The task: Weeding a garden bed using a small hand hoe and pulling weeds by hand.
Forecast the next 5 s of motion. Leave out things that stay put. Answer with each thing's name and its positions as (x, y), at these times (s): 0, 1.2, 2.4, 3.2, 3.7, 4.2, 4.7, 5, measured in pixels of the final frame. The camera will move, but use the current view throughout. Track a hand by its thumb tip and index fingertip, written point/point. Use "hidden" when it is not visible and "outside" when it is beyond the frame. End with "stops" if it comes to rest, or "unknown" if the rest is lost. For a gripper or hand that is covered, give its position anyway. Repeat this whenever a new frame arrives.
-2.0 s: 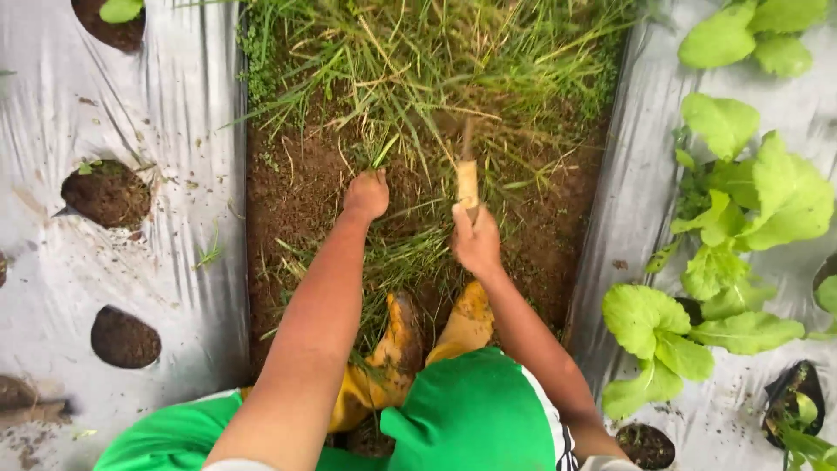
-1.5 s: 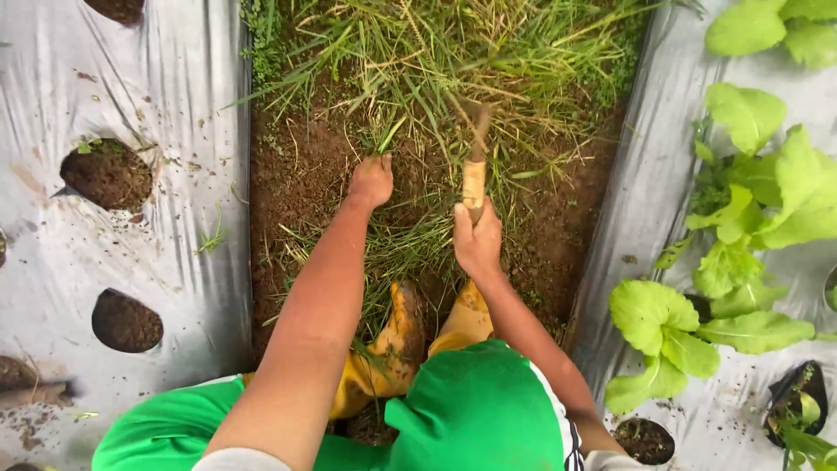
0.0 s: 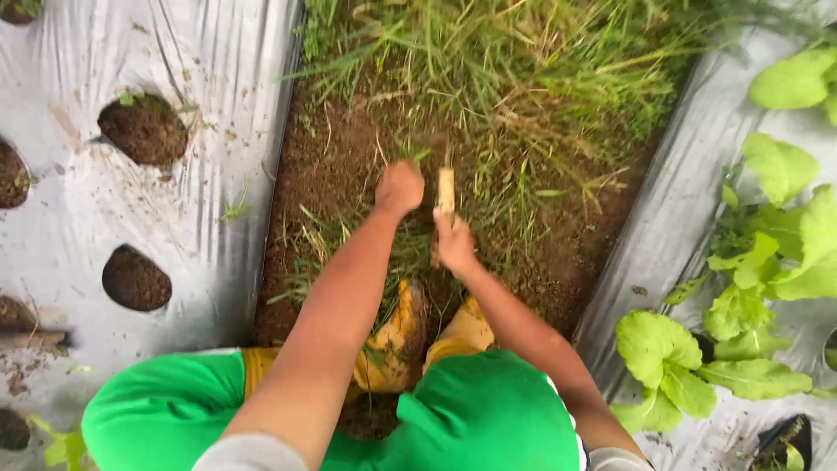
small hand hoe with wooden handle: (446, 183) (460, 149) (476, 195) (455, 290) (518, 275) (722, 375) outside outside
tuft of green grass: (411, 157) (308, 228) (339, 220) (339, 220) hidden hidden hidden hidden
left hand: (414, 165)/(413, 179) (333, 236)/(297, 243) (383, 237)/(373, 219) (416, 254)/(414, 245) (398, 246)/(395, 240) (380, 282)/(366, 247) (382, 291)/(374, 283) (412, 284)/(407, 273)
right hand: (436, 204)/(440, 232) (449, 187)/(440, 209) (470, 231)/(455, 255) (465, 311)/(478, 288) (508, 297)/(501, 298) (681, 436)/(678, 413) outside outside

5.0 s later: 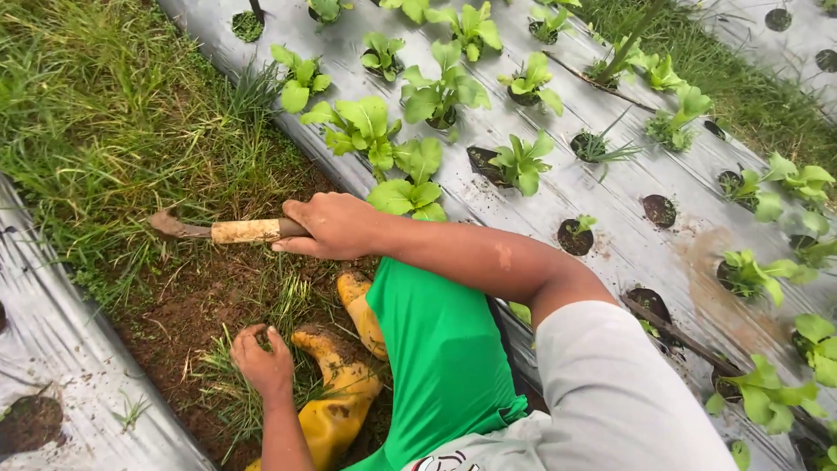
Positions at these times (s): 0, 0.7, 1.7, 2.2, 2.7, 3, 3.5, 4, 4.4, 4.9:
small hand hoe with wooden handle: (232, 232) (217, 253) (332, 185) (321, 195) (321, 180) (319, 213) (332, 191) (325, 198) (324, 196) (313, 197)
pale grass stalk: hidden hidden hidden (285, 235) (276, 237) (265, 239) (267, 238) (242, 220) hidden hidden
clump of weeds with dry stems: hidden hidden hidden hidden hidden hidden hidden hidden (268, 202) (250, 242)
left hand: (271, 330)/(264, 331) (275, 343)/(270, 344) (268, 259)/(275, 260) (285, 235)/(296, 241) (276, 246)/(290, 250) (266, 248)/(281, 253) (269, 247)/(283, 250) (255, 239)/(247, 226) (271, 228)/(248, 187) (247, 234)/(247, 238)
right hand: (278, 252)/(302, 229) (255, 259)/(282, 237) (337, 203)/(341, 219) (329, 207)/(333, 224) (318, 201)/(318, 222) (326, 226)/(328, 245) (336, 206)/(333, 226) (331, 215)/(327, 234) (328, 211)/(327, 229) (319, 212)/(322, 227)

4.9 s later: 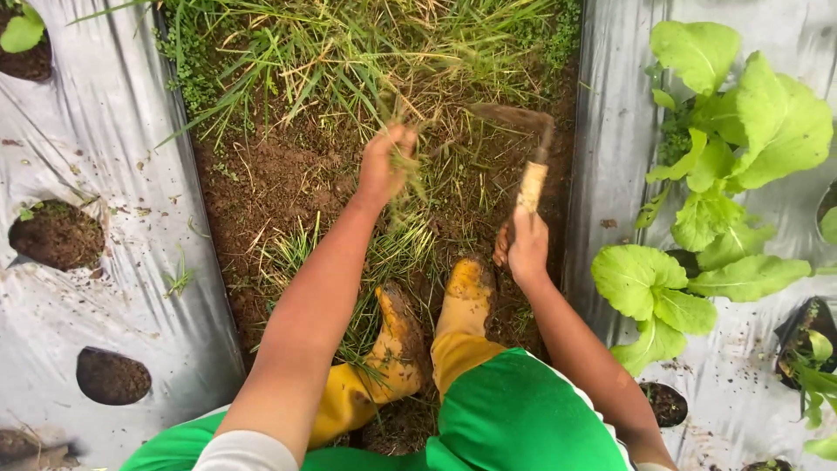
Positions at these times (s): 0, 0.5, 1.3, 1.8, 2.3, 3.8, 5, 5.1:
small hand hoe with wooden handle: (534, 175) (446, 143) (463, 172) (436, 191) (431, 236) (548, 211) (499, 229) (531, 206)
clump of weeds with dry stems: (408, 157) (348, 160) (351, 171) (352, 198) (290, 256) (303, 236) stops
small bunch of green grass stems: hidden hidden hidden hidden hidden (437, 177) (417, 250) (413, 241)
left hand: (411, 145)/(408, 150) (342, 145)/(370, 162) (347, 164)/(374, 180) (346, 206)/(368, 219) (297, 248)/(315, 260) (452, 192)/(447, 207) (402, 244)/(382, 242) (406, 252)/(379, 244)
right hand: (523, 206)/(507, 227) (449, 177)/(444, 200) (460, 200)/(455, 228) (439, 218)/(440, 244) (436, 259)/(447, 283) (529, 242)/(511, 256) (503, 256)/(498, 283) (512, 244)/(498, 272)

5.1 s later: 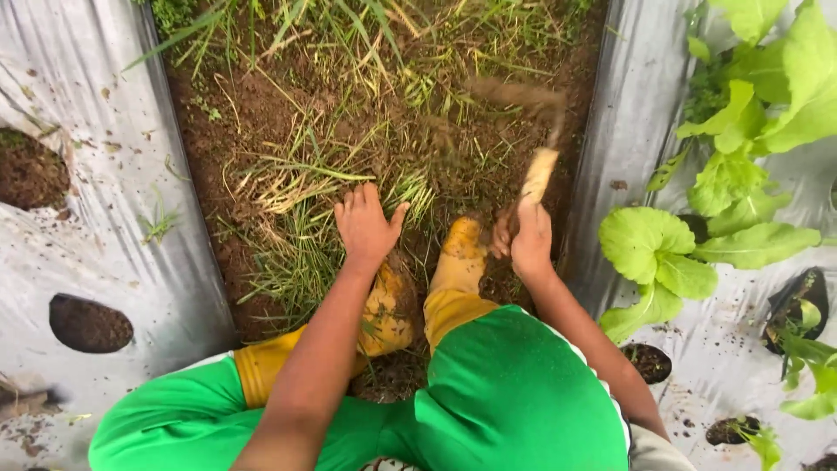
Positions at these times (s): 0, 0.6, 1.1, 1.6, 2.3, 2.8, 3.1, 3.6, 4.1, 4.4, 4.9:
small hand hoe with wooden handle: (541, 162) (496, 255) (562, 143) (505, 133) (546, 122) (564, 129) (503, 133) (505, 134) (509, 122) (438, 164) (446, 163)
small bunch of green grass stems: (412, 196) (416, 212) stops
left hand: (403, 207)/(375, 198) (431, 233)/(405, 198) (414, 224)/(398, 202) stops
right hand: (517, 202)/(500, 231) (493, 274)/(507, 283) (534, 176)/(512, 197) (510, 174)/(493, 194) (514, 155)/(490, 185) (528, 153)/(495, 181) (495, 167)/(476, 194) (496, 165)/(476, 192) (491, 154)/(471, 180) (449, 186)/(449, 221) (452, 190)/(453, 226)

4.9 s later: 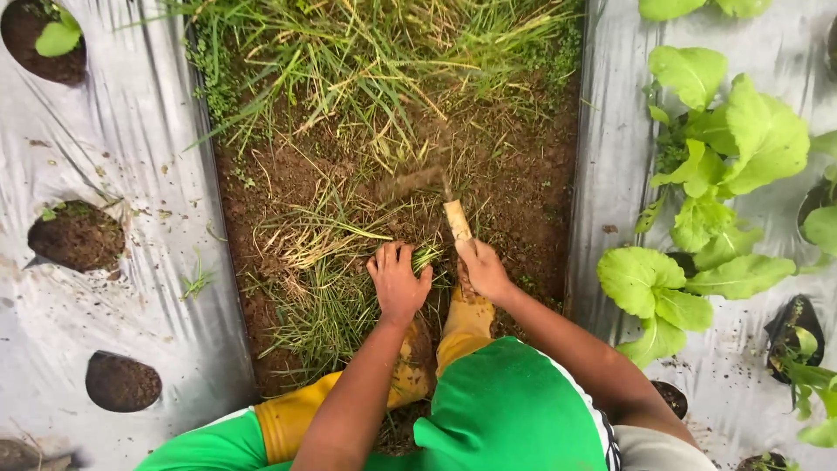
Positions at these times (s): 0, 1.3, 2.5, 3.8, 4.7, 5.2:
small hand hoe with wooden handle: (455, 213) (568, 200) (524, 228) (514, 258) (486, 305) (562, 202)
left hand: (427, 271)/(412, 254) (420, 259)/(415, 262) (421, 257)/(418, 262) (418, 258)/(416, 262) (439, 271)/(432, 252) (429, 264)/(421, 259)
right hand: (461, 236)/(465, 269) (546, 232)/(520, 239) (517, 249)/(509, 277) (510, 280)/(509, 315) (493, 328)/(505, 307) (549, 237)/(525, 255)

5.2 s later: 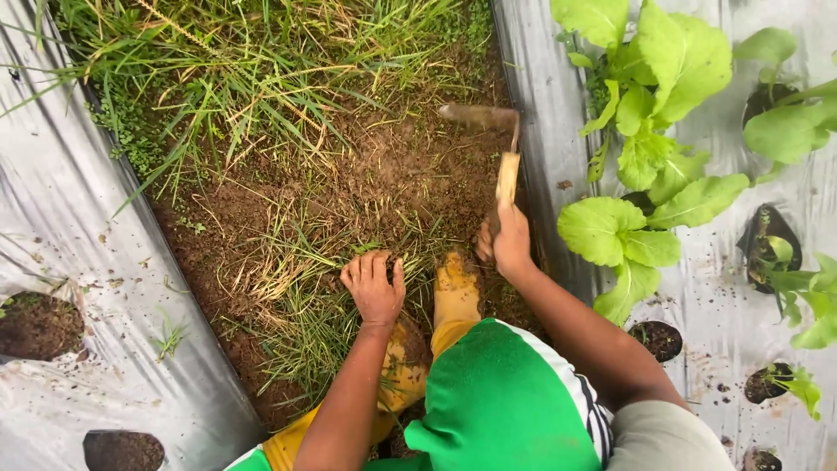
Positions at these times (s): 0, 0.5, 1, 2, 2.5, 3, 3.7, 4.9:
small hand hoe with wooden handle: (509, 166) (485, 178) (443, 133) (460, 151) (434, 181) (465, 134) (466, 145) (451, 191)
right hand: (504, 204)/(486, 227) (470, 197)/(444, 214) (441, 154)/(419, 183) (458, 175)/(446, 202) (441, 206)/(437, 241) (460, 164)/(444, 188) (460, 176)/(447, 209) (443, 222)/(438, 228)

